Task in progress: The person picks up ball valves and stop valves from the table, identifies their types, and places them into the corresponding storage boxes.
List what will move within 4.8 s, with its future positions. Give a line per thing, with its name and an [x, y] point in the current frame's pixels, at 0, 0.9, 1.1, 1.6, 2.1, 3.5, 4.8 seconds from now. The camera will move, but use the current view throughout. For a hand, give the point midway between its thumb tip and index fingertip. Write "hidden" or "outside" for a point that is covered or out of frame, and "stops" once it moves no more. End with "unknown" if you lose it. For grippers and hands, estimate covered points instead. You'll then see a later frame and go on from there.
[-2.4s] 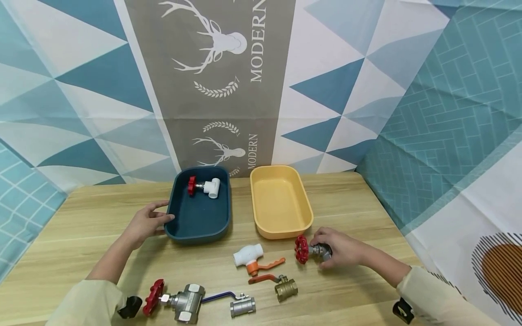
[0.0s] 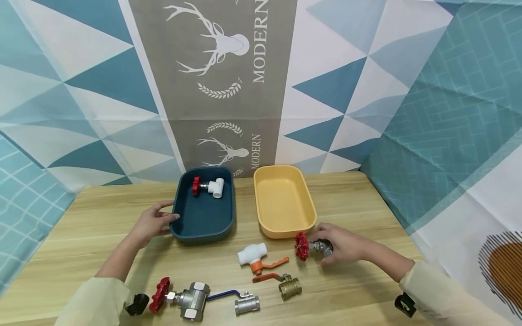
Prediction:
small metal stop valve with red handwheel: [315, 246] [313, 245] [313, 245] [310, 245] [306, 242] [299, 239] [293, 234]
right hand: [311, 256] [311, 255] [310, 255] [309, 254] [305, 252] [297, 249] [291, 244]

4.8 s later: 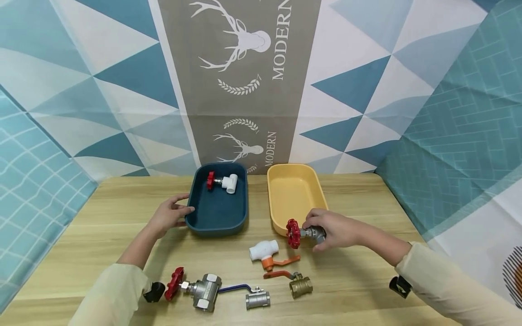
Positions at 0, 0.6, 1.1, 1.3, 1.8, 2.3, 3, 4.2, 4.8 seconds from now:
small metal stop valve with red handwheel: [307, 234] [302, 227] [298, 225] [297, 223] [294, 222] [292, 220] [286, 219] [277, 213] [271, 211]
right hand: [304, 243] [300, 236] [296, 234] [295, 232] [292, 231] [289, 229] [284, 227] [274, 222] [268, 218]

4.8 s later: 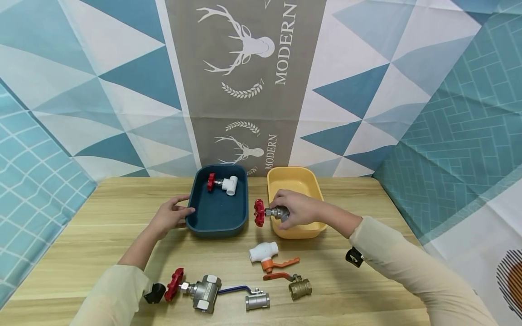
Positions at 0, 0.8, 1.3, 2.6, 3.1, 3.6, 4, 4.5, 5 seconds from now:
small metal stop valve with red handwheel: [272, 213] [264, 208] [258, 205] [248, 201] [243, 200] [239, 199] [235, 199] [228, 199] [223, 198]
right hand: [269, 220] [260, 215] [255, 212] [245, 208] [239, 207] [235, 206] [232, 206] [224, 205] [219, 205]

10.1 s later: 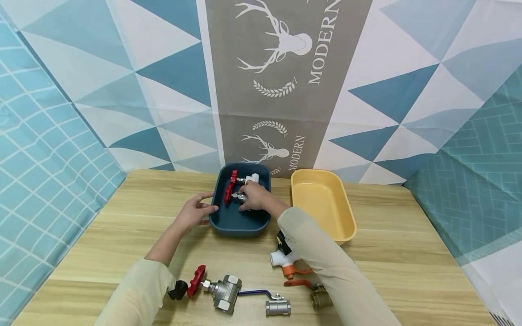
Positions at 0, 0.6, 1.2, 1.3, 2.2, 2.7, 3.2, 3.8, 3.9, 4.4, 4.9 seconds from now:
right hand: [234, 202] [234, 202] [235, 204] [234, 204] [235, 200] [234, 199] [233, 202] [233, 207] [233, 209] [232, 218] [227, 228]

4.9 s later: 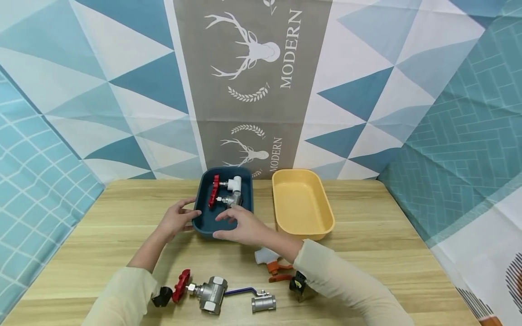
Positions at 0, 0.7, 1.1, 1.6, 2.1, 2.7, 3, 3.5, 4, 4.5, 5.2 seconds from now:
right hand: [209, 229] [201, 247] [199, 261] [197, 276] [197, 283] [196, 291] [195, 294] [195, 296] [194, 300] [193, 303] [192, 304]

